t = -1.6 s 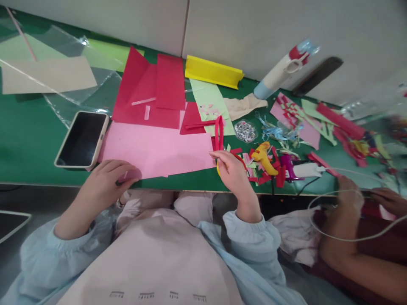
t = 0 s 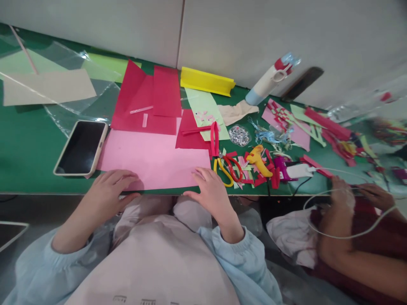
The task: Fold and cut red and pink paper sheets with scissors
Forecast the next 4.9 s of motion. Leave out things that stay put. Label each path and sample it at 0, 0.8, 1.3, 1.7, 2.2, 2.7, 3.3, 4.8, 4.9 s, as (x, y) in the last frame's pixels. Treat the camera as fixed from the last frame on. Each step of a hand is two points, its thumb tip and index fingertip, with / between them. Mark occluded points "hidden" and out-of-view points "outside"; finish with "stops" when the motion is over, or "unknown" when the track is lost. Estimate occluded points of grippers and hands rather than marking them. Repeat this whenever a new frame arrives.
left hand: (137, 192)/(138, 182) (137, 191)/(137, 182) (136, 191)/(137, 182) (135, 190)/(137, 185) (137, 190)/(137, 184) (132, 186)/(133, 181) (142, 202)/(142, 184) (134, 198)/(131, 177) (134, 198)/(132, 177)
right hand: (185, 192)/(189, 174) (195, 183)/(203, 167) (214, 177)/(212, 175) (208, 179)/(207, 181) (165, 194)/(167, 189) (149, 184)/(152, 184) (151, 176)/(154, 178) (146, 176)/(153, 175) (147, 176)/(153, 176)

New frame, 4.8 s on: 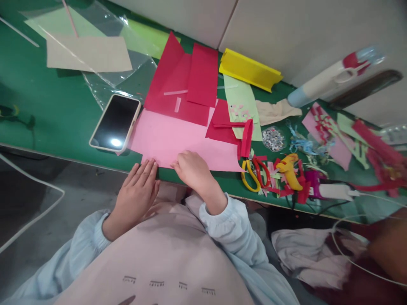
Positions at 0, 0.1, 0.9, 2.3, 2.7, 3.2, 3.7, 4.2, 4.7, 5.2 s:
left hand: (157, 182)/(159, 161) (158, 182)/(160, 161) (159, 182)/(160, 161) (155, 185)/(162, 165) (155, 183)/(162, 163) (162, 184)/(167, 164) (163, 186)/(171, 166) (173, 187)/(178, 164) (182, 188)/(190, 168) (182, 188)/(189, 168)
right hand: (172, 163)/(177, 163) (172, 163)/(177, 163) (171, 163)/(176, 163) (172, 163)/(176, 163) (172, 162)/(176, 163) (192, 169)/(198, 173) stops

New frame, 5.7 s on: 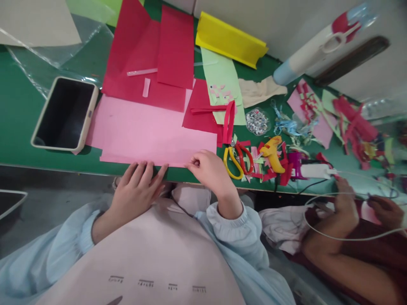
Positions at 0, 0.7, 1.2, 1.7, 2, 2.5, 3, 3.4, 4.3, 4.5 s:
left hand: (161, 184)/(168, 164) (170, 182)/(180, 163) (179, 187)/(182, 166) (179, 186)/(188, 165) (178, 186)/(189, 166) (178, 185)/(188, 165) (181, 184)/(188, 166) (186, 186)/(194, 166) (185, 189)/(199, 171) (184, 188)/(200, 172)
right hand: (187, 164)/(191, 168) (185, 163)/(190, 166) (200, 167)/(204, 173) (200, 166)/(202, 170) (199, 166)/(201, 169) (199, 167)/(201, 169) (200, 166)/(201, 167) (205, 169)/(208, 172) (206, 173)/(208, 176) (206, 173)/(208, 176)

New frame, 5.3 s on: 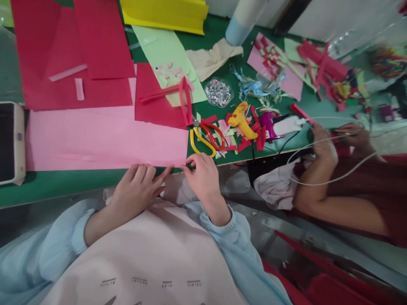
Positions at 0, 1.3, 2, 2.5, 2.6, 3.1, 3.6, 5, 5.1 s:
left hand: (162, 183)/(171, 164) (162, 184)/(172, 165) (136, 181)/(145, 162) (119, 182)/(126, 161) (113, 180)/(120, 160) (84, 180)/(88, 158) (63, 177)/(62, 158) (21, 161)/(43, 153) (25, 163)/(46, 156)
right hand: (183, 164)/(186, 164) (177, 183)/(174, 166) (180, 182)/(176, 166) (181, 181)/(176, 166) (182, 179)/(176, 166) (177, 175)/(177, 170) (175, 176)/(175, 177) (151, 157)/(150, 155) (151, 157)/(151, 155)

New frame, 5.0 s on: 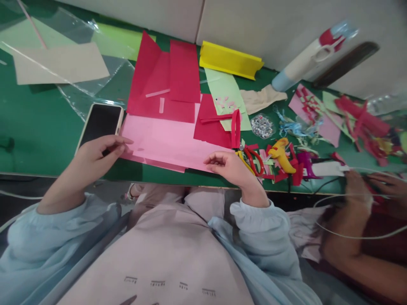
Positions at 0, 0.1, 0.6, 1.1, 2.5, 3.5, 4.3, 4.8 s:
pink paper sheet: (176, 149) (175, 149) (172, 152) (172, 153) (176, 154) (178, 149) (189, 150) (192, 151)
scissors with yellow and red handles: (248, 159) (248, 159) (248, 159) (248, 159) (244, 158) (289, 176) (247, 220) (231, 233)
left hand: (124, 148)/(129, 144) (126, 150)/(129, 147) (134, 158)/(131, 158) (134, 156)/(126, 160) (204, 176)/(204, 171) (193, 172)/(187, 171) (181, 180)/(180, 172) (195, 193)/(187, 202)
right hand: (206, 167)/(204, 165) (206, 167)/(204, 165) (200, 170)/(198, 166) (225, 170)/(220, 166) (245, 165)/(251, 156) (279, 181)/(296, 170) (246, 234)/(235, 212) (231, 245)/(218, 226)

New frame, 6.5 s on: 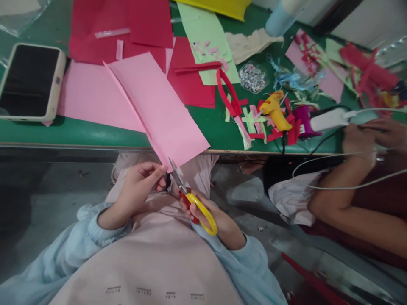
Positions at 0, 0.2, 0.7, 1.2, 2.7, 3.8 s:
pink paper sheet: (158, 108) (158, 109) (156, 109) (154, 109) (149, 110) (147, 115)
left hand: (167, 167)/(165, 176) (167, 168)/(165, 177) (167, 168)/(165, 178) (167, 169)/(164, 181) (160, 166)/(156, 177) (161, 170)/(155, 181)

